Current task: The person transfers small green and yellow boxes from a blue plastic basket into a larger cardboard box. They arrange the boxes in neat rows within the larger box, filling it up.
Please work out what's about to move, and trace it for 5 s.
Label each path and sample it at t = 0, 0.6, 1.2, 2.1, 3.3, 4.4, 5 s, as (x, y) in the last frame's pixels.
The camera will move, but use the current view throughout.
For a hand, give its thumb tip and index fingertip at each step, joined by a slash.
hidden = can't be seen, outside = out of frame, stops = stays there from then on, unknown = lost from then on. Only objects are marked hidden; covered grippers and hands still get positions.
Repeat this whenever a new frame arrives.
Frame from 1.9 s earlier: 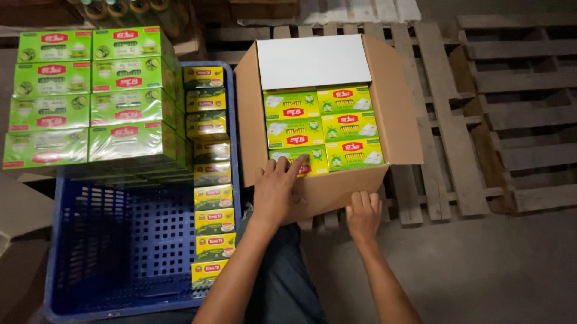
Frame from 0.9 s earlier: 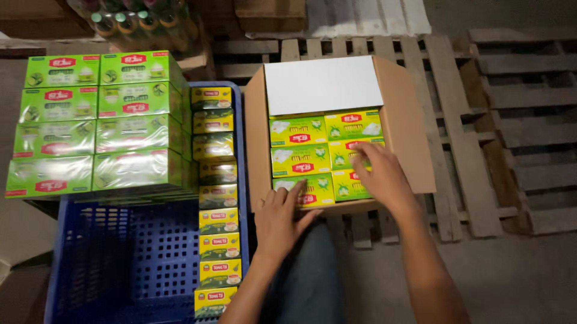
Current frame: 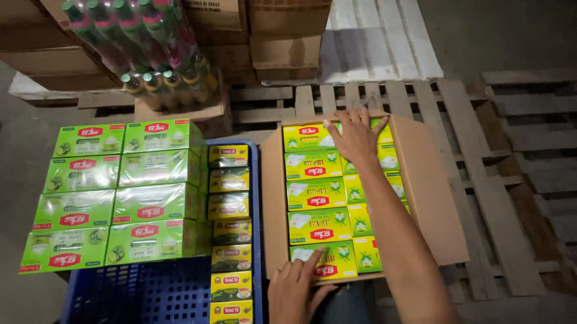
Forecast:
green and yellow tea box: (365, 220) (365, 220) (365, 220) (378, 224) outside (205, 265) (204, 264)
left hand: (334, 287)/(320, 248) (335, 287)/(324, 253) (328, 295)/(325, 265) (326, 300)/(323, 269) outside/(229, 322) (202, 279)/(207, 276) (200, 279)/(205, 280)
right hand: (327, 123)/(337, 114) (326, 136)/(338, 111) (344, 221)/(362, 191) (383, 242)/(394, 202) outside/(239, 312) (227, 314)/(222, 303) (228, 308)/(222, 304)

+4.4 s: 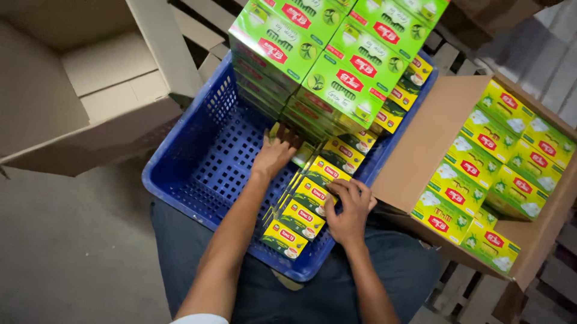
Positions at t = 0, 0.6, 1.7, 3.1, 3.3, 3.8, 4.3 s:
green and yellow tea box: (520, 191) (520, 191) (520, 191) (508, 190) (525, 196) (557, 194) (355, 201)
left hand: (287, 153)/(290, 154) (287, 153)/(288, 156) (297, 171)/(301, 153) (279, 173)/(287, 156) (278, 174)/(288, 156) (323, 202)/(336, 183) (340, 218)/(375, 182)
right hand: (327, 200)/(327, 189) (331, 196)/(328, 190) (335, 203)/(337, 189) (496, 216)/(530, 187) (512, 223)/(549, 193) (525, 214)/outside (359, 225)/(372, 182)

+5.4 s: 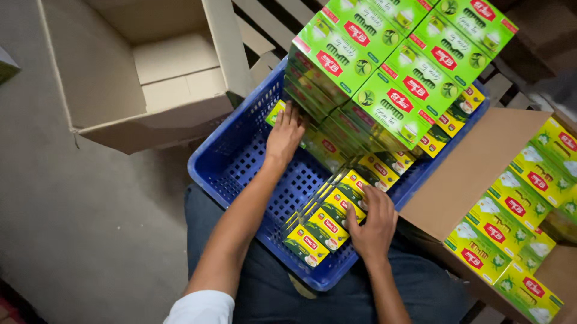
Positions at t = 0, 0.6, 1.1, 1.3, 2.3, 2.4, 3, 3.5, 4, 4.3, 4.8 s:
green and yellow tea box: (528, 293) (528, 293) (528, 293) (528, 293) (528, 293) (528, 293) (528, 293) (521, 287) (510, 280) (524, 273) (521, 271)
left hand: (300, 126)/(305, 118) (296, 131)/(302, 120) (294, 132)/(302, 121) (293, 132)/(299, 123) (300, 137)/(304, 131) (298, 138)/(305, 131) (304, 185)/(311, 154) (283, 197)/(289, 184) (283, 188)/(282, 181) (277, 180)/(278, 172) (278, 187)/(282, 176)
right hand: (348, 205)/(364, 187) (353, 205)/(358, 191) (354, 204)/(356, 193) (354, 203)/(357, 194) (355, 202)/(355, 194) (355, 202)/(355, 194) (398, 232)/(397, 217) (530, 315)/(556, 286) (523, 311)/(549, 277) (523, 308)/(566, 273) (523, 309)/(567, 279)

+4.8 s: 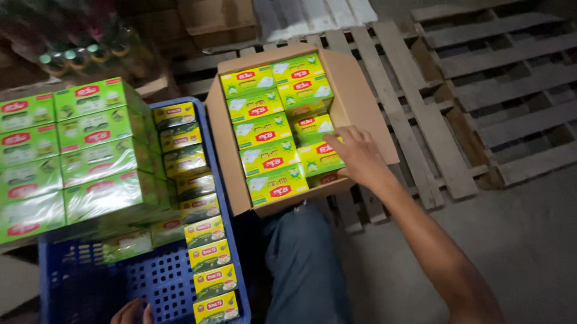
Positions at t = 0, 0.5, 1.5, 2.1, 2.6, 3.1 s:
green and yellow tea box: (324, 156) (260, 184) (141, 288) (179, 248) (187, 247) (182, 250)
left hand: (157, 301)/(148, 294) (167, 304)/(153, 287) (133, 295)/(127, 278) (180, 243)/(181, 237) (186, 245)/(186, 242) (185, 254)/(184, 247)
right hand: (344, 175)/(325, 140) (279, 212)/(261, 164) (182, 283)/(168, 254) (199, 259)/(187, 241) stops

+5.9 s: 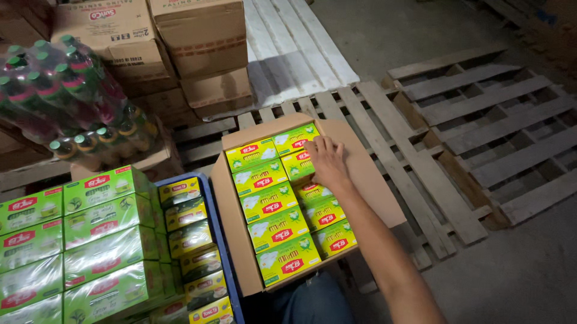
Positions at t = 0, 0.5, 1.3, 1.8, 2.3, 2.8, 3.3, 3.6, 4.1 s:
green and yellow tea box: (302, 163) (305, 166) outside outside outside outside outside outside outside
right hand: (319, 181)/(307, 150) (327, 178)/(311, 153) outside/(229, 285) outside outside outside outside outside outside

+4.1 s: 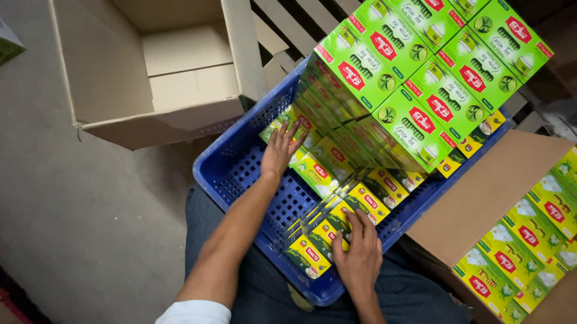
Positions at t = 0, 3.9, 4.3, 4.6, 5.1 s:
green and yellow tea box: hidden outside (496, 249) (387, 254) (332, 222)
right hand: (341, 235)/(348, 214) outside (475, 276)/(539, 242) (378, 276)/(409, 224) (359, 259)/(393, 214)

